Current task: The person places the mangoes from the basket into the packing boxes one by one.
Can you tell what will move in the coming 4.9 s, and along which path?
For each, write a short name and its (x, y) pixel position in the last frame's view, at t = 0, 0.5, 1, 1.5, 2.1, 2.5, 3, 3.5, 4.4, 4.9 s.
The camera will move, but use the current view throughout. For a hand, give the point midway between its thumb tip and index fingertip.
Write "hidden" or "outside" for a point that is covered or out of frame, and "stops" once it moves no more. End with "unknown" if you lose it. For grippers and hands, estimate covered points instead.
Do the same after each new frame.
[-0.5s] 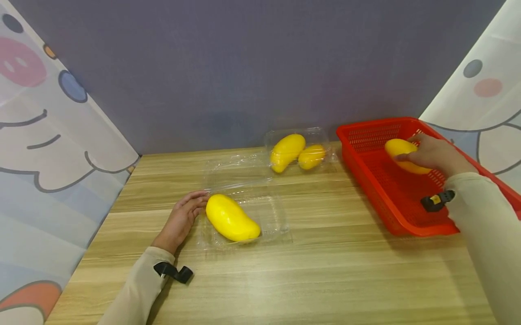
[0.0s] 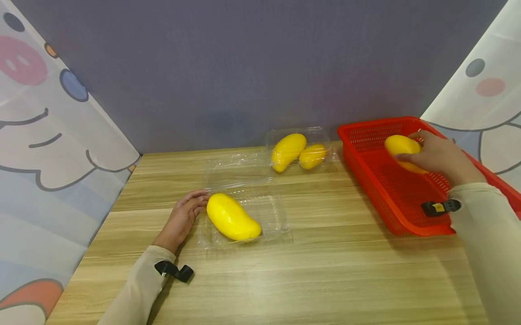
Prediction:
small orange-yellow mango: (408, 153) (411, 152) (411, 145) (408, 143) (394, 154) (387, 158) (378, 160) (366, 165) (347, 172) (344, 174)
right hand: (411, 146) (416, 142) (417, 137) (414, 135) (398, 149) (390, 154) (380, 157) (367, 162) (346, 171) (344, 173)

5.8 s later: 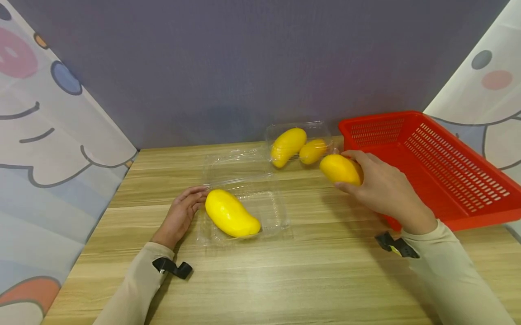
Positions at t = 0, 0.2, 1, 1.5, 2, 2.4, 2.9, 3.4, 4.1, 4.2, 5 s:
small orange-yellow mango: (342, 172) (339, 173) (327, 181) (321, 185) (310, 188) (299, 193) (292, 195) (289, 194) (287, 193) (286, 193) (287, 198)
right hand: (342, 171) (338, 173) (326, 180) (319, 185) (308, 189) (297, 193) (291, 196) (288, 195) (285, 193) (284, 193) (285, 198)

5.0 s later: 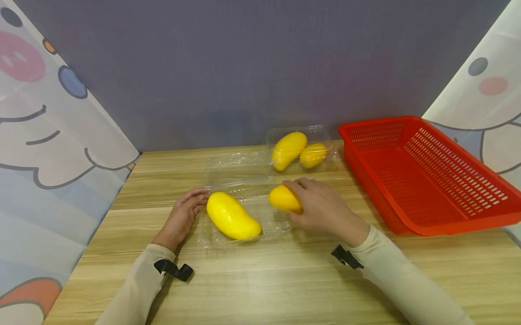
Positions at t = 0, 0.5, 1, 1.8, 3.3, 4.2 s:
small orange-yellow mango: (287, 200) (282, 200) (270, 197) (253, 197) (256, 203) (258, 205)
right hand: (286, 200) (282, 202) (268, 198) (248, 196) (250, 202) (254, 201)

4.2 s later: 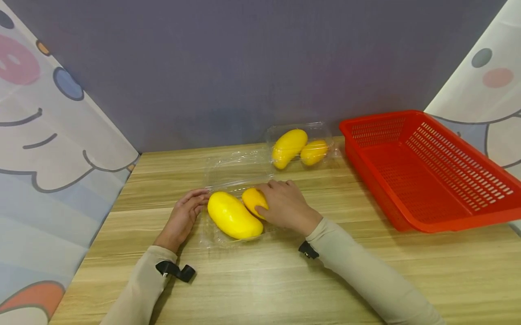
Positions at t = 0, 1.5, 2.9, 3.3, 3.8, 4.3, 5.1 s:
left hand: (201, 194) (195, 191) (194, 191) (193, 191) (192, 186) (171, 174) (181, 202)
right hand: (254, 200) (271, 179) (272, 170) (271, 169) (268, 165) (273, 154) (279, 185)

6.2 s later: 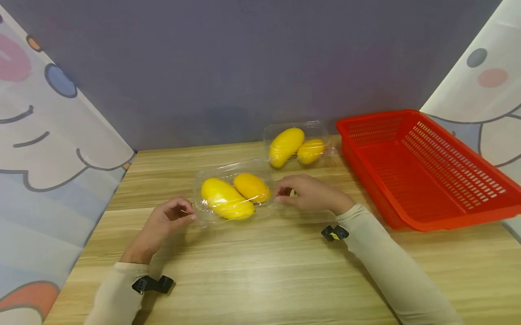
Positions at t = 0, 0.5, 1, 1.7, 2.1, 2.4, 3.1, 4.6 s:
large yellow mango: (225, 200) (226, 201) (231, 207) (234, 209) stops
small orange-yellow mango: (252, 188) (252, 189) (258, 196) (263, 200) stops
clear plastic clamshell box: (236, 193) (237, 195) (242, 202) (246, 204) stops
left hand: (190, 218) (193, 222) (200, 236) (201, 238) (203, 237) (203, 237) (203, 238) (201, 241)
right hand: (277, 203) (279, 202) (285, 218) (288, 229) stops

